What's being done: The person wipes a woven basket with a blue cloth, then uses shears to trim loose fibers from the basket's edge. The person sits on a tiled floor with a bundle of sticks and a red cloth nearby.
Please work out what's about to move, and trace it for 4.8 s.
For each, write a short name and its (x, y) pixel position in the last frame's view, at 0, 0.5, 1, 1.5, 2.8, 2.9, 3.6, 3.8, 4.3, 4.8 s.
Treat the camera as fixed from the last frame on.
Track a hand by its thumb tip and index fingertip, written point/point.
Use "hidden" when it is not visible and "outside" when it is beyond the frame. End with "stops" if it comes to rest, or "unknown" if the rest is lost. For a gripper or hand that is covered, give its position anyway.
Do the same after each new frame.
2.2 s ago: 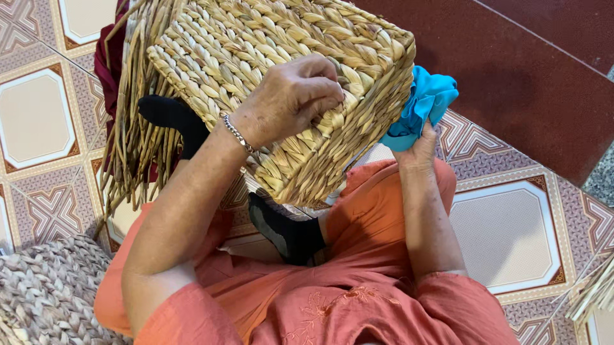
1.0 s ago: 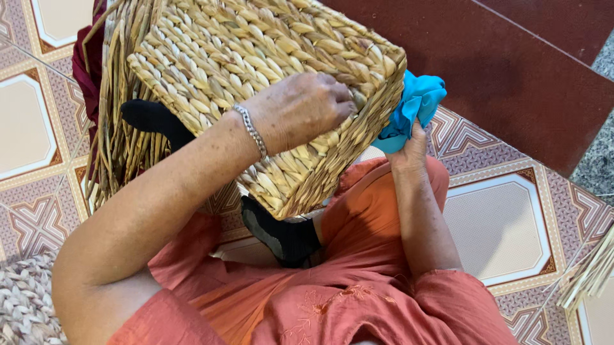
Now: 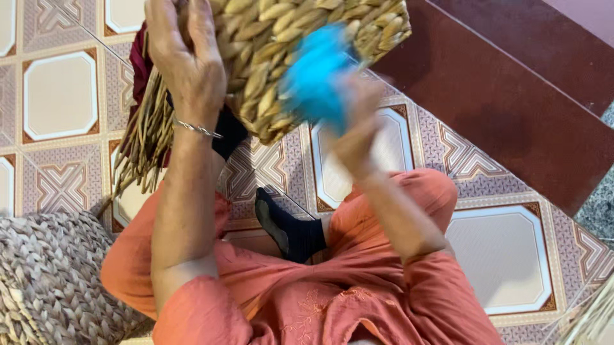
golden woven basket: (293, 48) (277, 66) (285, 89) (308, 82) (376, 111) (365, 119) (356, 140) (375, 131) (388, 131) (392, 123)
blue cloth: (319, 77) (419, 24) (327, 84) (461, 73) (527, 53) (499, 68) (464, 116) (317, 205) (447, 187) (448, 185)
left hand: (195, 4)/outside (185, 48)/(187, 41) (224, 91)/(221, 80) (362, 173)/(359, 147) (299, 186)/(285, 175) (296, 183)/(278, 168) (296, 185)/(274, 160) (303, 161)/(291, 148) (357, 116)/(357, 113) (355, 100)/(355, 100)
right hand: (326, 113)/(351, 81) (394, 26)/outside (352, 100)/(352, 77) (446, 74)/(479, 54) (502, 79)/(548, 53) (470, 95)/(510, 73) (443, 132)/(477, 112) (357, 220)/(342, 200) (439, 208)/(479, 185) (432, 202)/(483, 183)

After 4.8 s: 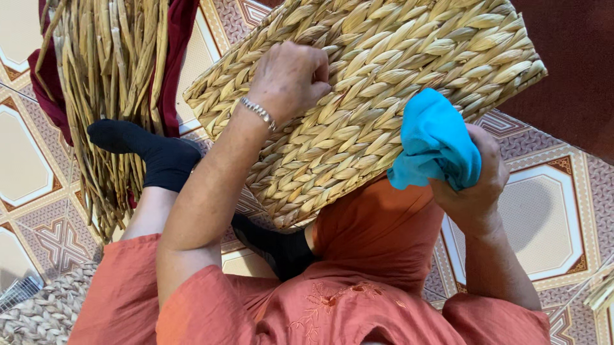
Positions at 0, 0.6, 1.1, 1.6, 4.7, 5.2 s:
golden woven basket: (365, 96) (367, 107) (350, 120) (344, 123) (321, 98) (323, 34)
blue cloth: (434, 142) (413, 138) (330, 166) (289, 185) hidden outside
left hand: (322, 83)/(321, 82) (225, 74)/(207, 56) (260, 129)/(219, 105) (253, 137)/(218, 119) (237, 94)/(195, 61) unknown
right hand: (422, 163)/(467, 130) (401, 165)/(433, 129) (369, 170)/(355, 150) (312, 192)/(298, 182) unknown

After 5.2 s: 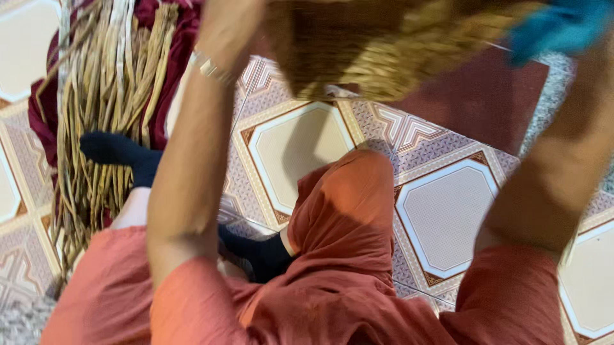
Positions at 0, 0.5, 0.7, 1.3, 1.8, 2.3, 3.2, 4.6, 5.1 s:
golden woven basket: (384, 43) (458, 27) (455, 38) (450, 205) stops
blue cloth: (556, 31) (541, 97) (535, 126) (313, 83) (350, 71) (349, 71) (351, 138) stops
bundle of dried sticks: (110, 110) (110, 110) (110, 110) (110, 110) (140, 65) (152, 78) (136, 107) (125, 121) (134, 141)
dark red cloth: (173, 67) (173, 67) (173, 67) (208, 61) (221, 53) (236, 88) (204, 192) stops
right hand: (508, 87)/(541, 64) (486, 118)/(527, 95) (473, 132)/(516, 104) (343, 95)/(362, 70) (364, 84)/(390, 62) (358, 100)/(384, 58) (318, 100)/(330, 97) outside outside

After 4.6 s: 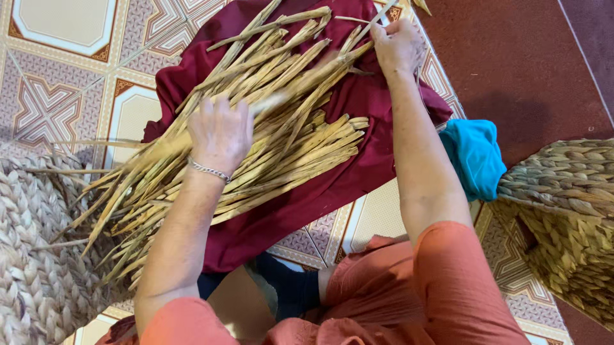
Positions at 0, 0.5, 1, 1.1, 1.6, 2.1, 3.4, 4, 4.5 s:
bundle of dried sticks: (240, 149) (231, 168) (241, 163) (248, 167) (260, 181) (266, 176) (283, 118) (185, 234) (291, 165)
dark red cloth: (331, 168) (331, 168) (331, 168) (331, 168) (356, 179) (375, 140) (353, 115) (336, 106) (325, 136)
left hand: (249, 114)/(239, 114) (303, 140)/(282, 113) (279, 140)/(268, 125) (280, 155)/(268, 154) (310, 247)/(288, 231) (280, 234)/(280, 233) (218, 189)/(216, 198) (271, 177)/(245, 167) (252, 207)/(245, 158)
right hand: (374, 29)/(386, 35) (383, 27)/(386, 30) (353, 91)/(357, 80) (353, 114)/(357, 102) (411, 151)/(412, 147) (469, 94)/(474, 86) (434, 77)/(450, 32) (374, 133)/(342, 82) (383, 143)/(361, 100)

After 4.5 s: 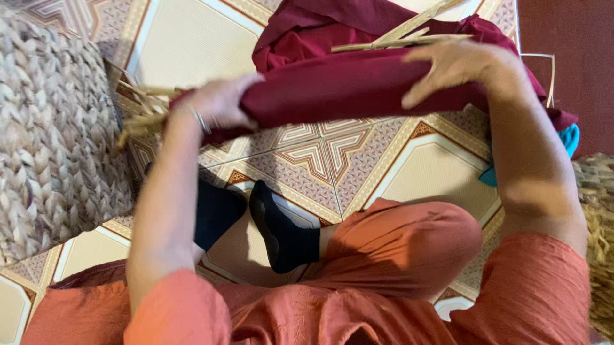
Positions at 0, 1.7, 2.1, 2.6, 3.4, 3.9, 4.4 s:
blue cloth: (566, 142) (566, 142) (542, 157) (374, 136) (338, 159) (336, 163) (402, 88)
dark red cloth: (350, 81) hidden (525, 107) stops
pale woven basket: (58, 139) (58, 139) (58, 139) (58, 139) (136, 156) (192, 140) (333, 127)
left hand: (252, 124)/(262, 72) (304, 106)/(308, 75) (302, 122)/(306, 101) (332, 137)/(313, 90) (44, 155)/(42, 163) (134, 130)/(132, 157) (290, 110)/(280, 131)

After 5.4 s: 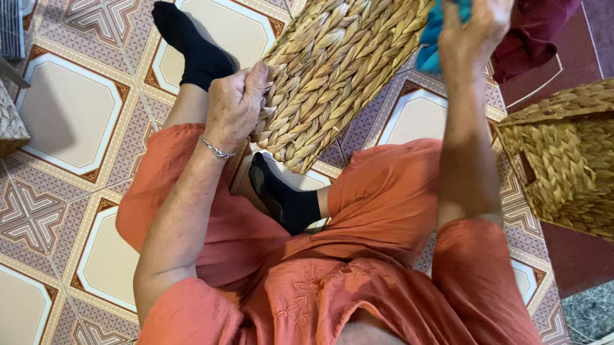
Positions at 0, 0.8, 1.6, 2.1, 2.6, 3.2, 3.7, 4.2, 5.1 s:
blue cloth: hidden (363, 70) (368, 49) (449, 89) (460, 84) (396, 49) (391, 50) (392, 46) (373, 149)
pale woven basket: (341, 77) (337, 63) (326, 52) (373, 105) (378, 104) (328, 69) (320, 70) (322, 59) (321, 67)
wire tool rack: (10, 31) (10, 31) hidden hidden hidden (94, 94) stops
metal shears: hidden hidden hidden hidden hidden (57, 89) (14, 115) outside (317, 115)
left hand: (265, 66)/(263, 86) (257, 57)/(262, 78) (230, 41)/(242, 41) unknown

